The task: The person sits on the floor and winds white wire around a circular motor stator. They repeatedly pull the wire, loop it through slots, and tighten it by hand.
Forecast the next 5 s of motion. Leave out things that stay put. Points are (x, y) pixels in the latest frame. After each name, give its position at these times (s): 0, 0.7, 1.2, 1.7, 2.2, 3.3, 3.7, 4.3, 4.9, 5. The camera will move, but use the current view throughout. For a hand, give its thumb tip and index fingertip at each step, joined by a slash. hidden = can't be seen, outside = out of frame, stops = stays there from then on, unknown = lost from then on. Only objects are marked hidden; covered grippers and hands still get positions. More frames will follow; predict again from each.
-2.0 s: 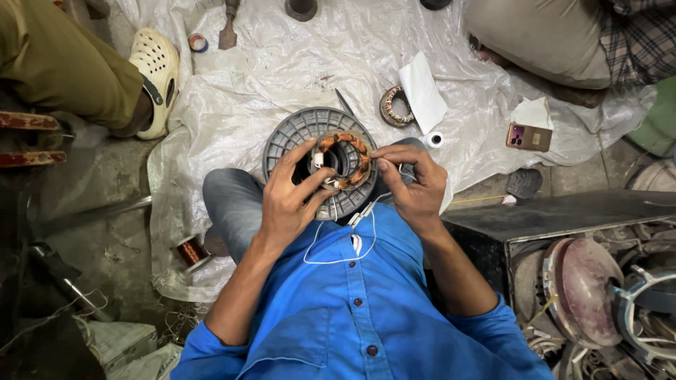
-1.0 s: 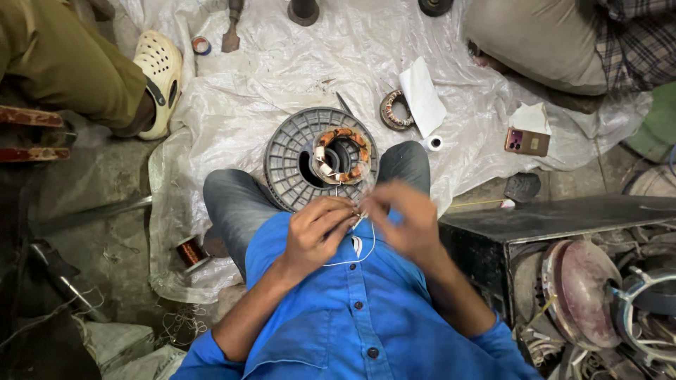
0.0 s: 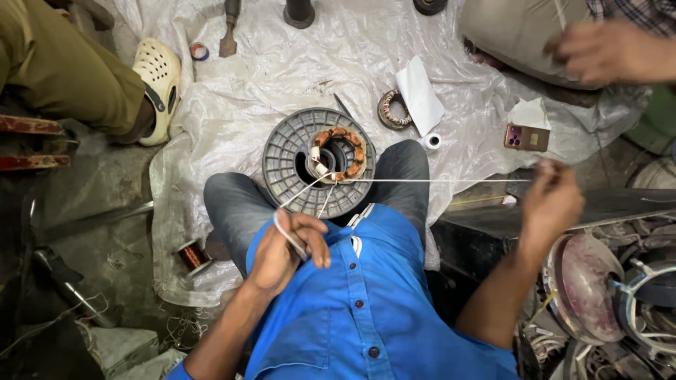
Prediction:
white binding wire: (412, 180) (323, 213) (342, 156) (335, 151) (337, 154) (337, 153) (333, 151) stops
left hand: (284, 212)/(321, 231) (326, 212)/(340, 256) (322, 87)/(315, 75) (330, 189)/(331, 177) (335, 190)/(335, 178) (336, 193)/(334, 177) (337, 194)/(332, 179) (335, 187)/(329, 171) (336, 189)/(334, 177) (336, 189)/(334, 176)
right hand: (545, 161)/(549, 163) (337, 208)/(336, 197) (349, 203)/(352, 199) (342, 209)/(346, 204) (346, 208)/(349, 204) (344, 210)/(346, 205) (341, 174)/(347, 169) (336, 175)/(346, 172) (353, 172)/(360, 164) (352, 189)/(365, 179)

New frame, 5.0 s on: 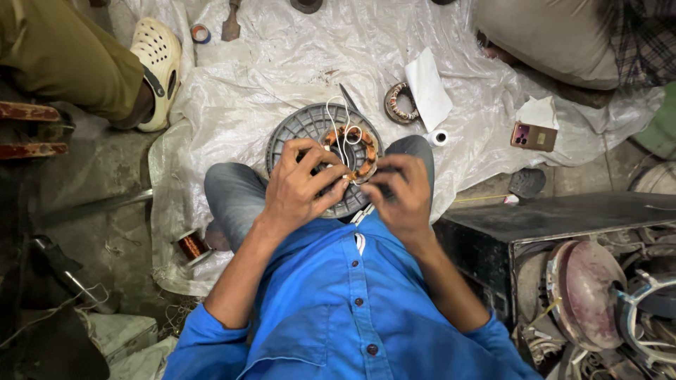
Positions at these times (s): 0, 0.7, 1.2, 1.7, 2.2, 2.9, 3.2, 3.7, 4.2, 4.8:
white binding wire: (344, 139) (412, 175) (357, 201) (377, 229) (383, 228) (390, 206) (399, 206) (367, 205) (362, 205) (383, 199)
left hand: (345, 183)/(344, 170) (343, 180)/(342, 170) (343, 181)/(340, 168) (339, 182)/(344, 169) (356, 239)/(364, 229) (352, 231)/(354, 224) (358, 232)/(360, 221) (385, 229)/(384, 213) (354, 211)/(361, 199) (346, 188)/(338, 163)
right hand: (361, 184)/(375, 175) (542, 155)/(559, 160) (352, 216)/(360, 212) (331, 276)/(338, 264) (412, 196)/(406, 201) (378, 169)/(381, 167) (421, 160)/(417, 154) (381, 176)/(381, 166) (382, 196)/(381, 192) (386, 146)/(387, 140)

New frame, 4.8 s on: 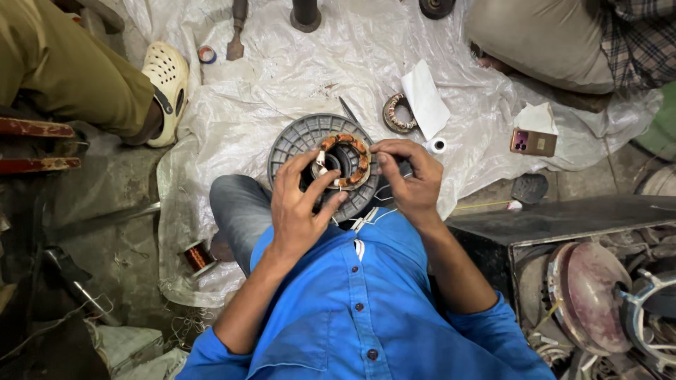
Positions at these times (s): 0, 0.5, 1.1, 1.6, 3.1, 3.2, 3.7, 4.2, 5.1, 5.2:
white binding wire: (380, 206) (381, 213) (376, 216) (378, 211) (323, 240) (319, 239) (426, 204) (332, 224) (389, 215) (396, 214)
left hand: (344, 196)/(335, 172) (342, 199)/(337, 177) (335, 195)/(331, 186) (338, 189)/(332, 183) (366, 278)/(374, 278) (354, 264)/(367, 258) (305, 256)/(325, 247) (329, 265)/(362, 264) (327, 252)/(338, 232) (338, 239)/(349, 223)
right hand: (381, 155)/(382, 148) (359, 158)/(357, 152) (362, 161)/(358, 153) (361, 163)/(356, 154) (382, 293)/(367, 253) (389, 271)/(378, 245) (622, 207)/(631, 193) (351, 242)/(331, 228) (463, 257)/(457, 250) (512, 263)/(500, 257)

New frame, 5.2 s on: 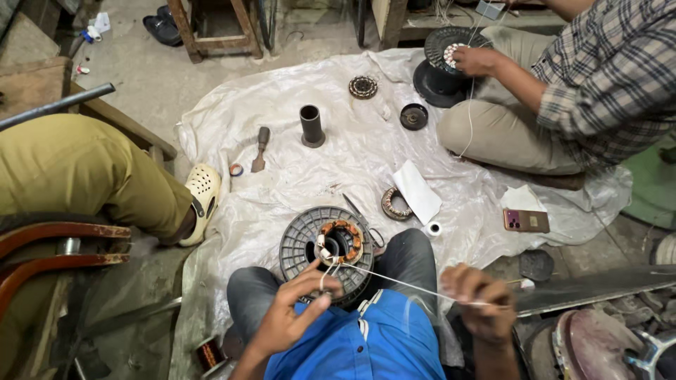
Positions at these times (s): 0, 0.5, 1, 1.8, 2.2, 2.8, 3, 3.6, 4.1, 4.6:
white binding wire: (375, 277) (363, 259) (346, 252) (344, 252) (342, 262) (358, 257) stops
left hand: (327, 300)/(337, 287) (335, 280)/(345, 270) (323, 261)/(327, 264) (322, 263)/(328, 264) (326, 260)/(333, 259) (332, 270)/(336, 255) (336, 273)/(339, 261) (332, 275)/(337, 261) (333, 272)/(331, 260) (331, 271)/(330, 259)
right hand: (487, 315)/(478, 312) (391, 265)/(396, 251) (343, 280)/(342, 272) (348, 268)/(349, 260) (346, 281)/(348, 266) (347, 281)/(349, 275) (348, 281)/(349, 275) (347, 280)/(348, 274) stops

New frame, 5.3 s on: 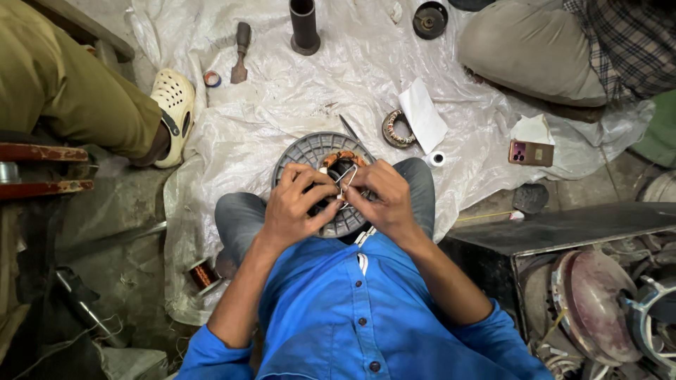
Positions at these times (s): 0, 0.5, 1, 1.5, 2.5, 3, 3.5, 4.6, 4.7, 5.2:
white binding wire: (346, 182) (350, 181) (358, 190) (361, 204) (365, 202) (350, 194) (460, 210) (350, 228) (352, 224) (347, 231)
right hand: (346, 191)/(352, 185) (349, 188)/(353, 179) (363, 210)/(372, 197) (385, 220)/(389, 218) (413, 197)/(416, 200) (361, 208)/(357, 203) (581, 218)/(592, 215) (347, 240)/(350, 233) (350, 237)/(352, 233) (342, 254)/(345, 252)

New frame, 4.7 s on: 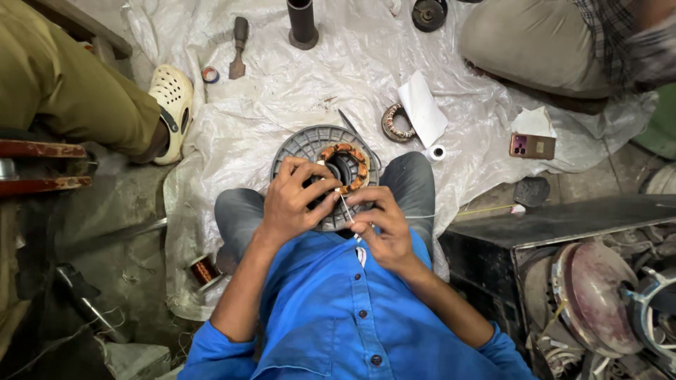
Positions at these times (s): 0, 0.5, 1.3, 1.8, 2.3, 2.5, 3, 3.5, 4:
white binding wire: (350, 214) (345, 221) (349, 235) (382, 217) (374, 225) (372, 213) (399, 230) (350, 253) (351, 252)
left hand: (335, 195)/(335, 184) (335, 195)/(337, 184) (335, 201)/(340, 183) (358, 243)/(361, 231) (350, 241)/(345, 220) (366, 234)/(366, 225) (330, 280)/(335, 272) (340, 226)/(330, 197) (335, 216)/(333, 208)
right hand: (348, 227)/(350, 223) (340, 244)/(343, 242) (356, 260)/(357, 251) (427, 202)/(418, 185) (421, 244)/(408, 184) (367, 280)/(352, 205) (546, 144)/(547, 133) (363, 212)/(363, 203) (372, 198)/(378, 187)

